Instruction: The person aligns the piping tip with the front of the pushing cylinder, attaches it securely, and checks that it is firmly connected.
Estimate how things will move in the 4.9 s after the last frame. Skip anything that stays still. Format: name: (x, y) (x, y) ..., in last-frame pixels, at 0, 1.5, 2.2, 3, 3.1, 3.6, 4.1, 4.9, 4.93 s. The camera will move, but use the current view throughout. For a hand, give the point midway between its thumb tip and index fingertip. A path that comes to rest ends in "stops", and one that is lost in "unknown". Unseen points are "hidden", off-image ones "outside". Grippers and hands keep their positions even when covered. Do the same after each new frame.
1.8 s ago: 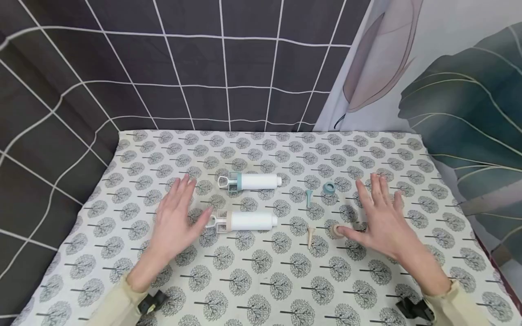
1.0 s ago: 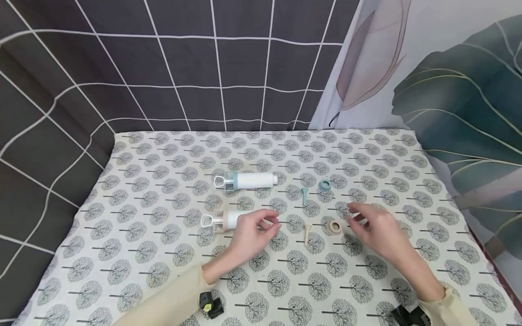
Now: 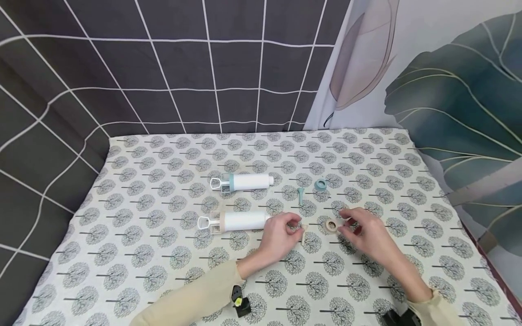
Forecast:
beige piping tip: (303, 237) (304, 236) (305, 237) (308, 234) (308, 234) (306, 227) (306, 222) (301, 216) (301, 216)
beige screw ring: (331, 225) (332, 225) (332, 225) (334, 224) (334, 224) (333, 224) (331, 222) (322, 218) (322, 218)
left hand: (306, 226) (311, 228) (310, 231) (312, 227) (311, 226) (307, 221) (304, 217) (297, 213) (297, 213)
right hand: (344, 224) (333, 227) (333, 227) (335, 228) (335, 229) (335, 229) (336, 227) (327, 225) (326, 225)

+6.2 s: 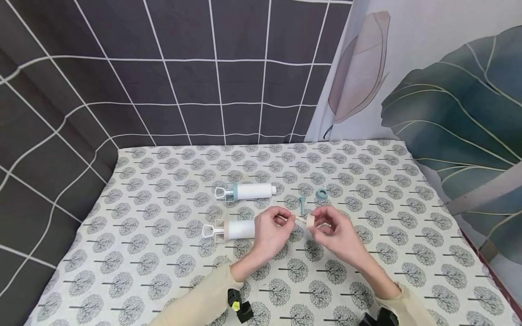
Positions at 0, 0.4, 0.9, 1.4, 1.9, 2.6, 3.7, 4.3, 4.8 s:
beige piping tip: (301, 219) (300, 219) (304, 221) (310, 222) (311, 223) stops
left hand: (297, 219) (297, 219) (298, 221) (301, 223) (302, 225) (304, 227) (297, 226) (272, 221) (259, 223)

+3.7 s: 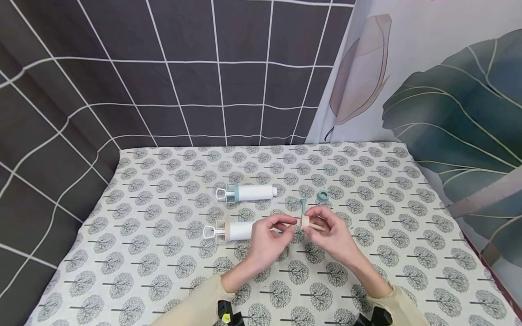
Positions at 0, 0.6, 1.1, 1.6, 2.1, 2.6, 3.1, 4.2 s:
left hand: (298, 227) (273, 222) (260, 225) (255, 226) stops

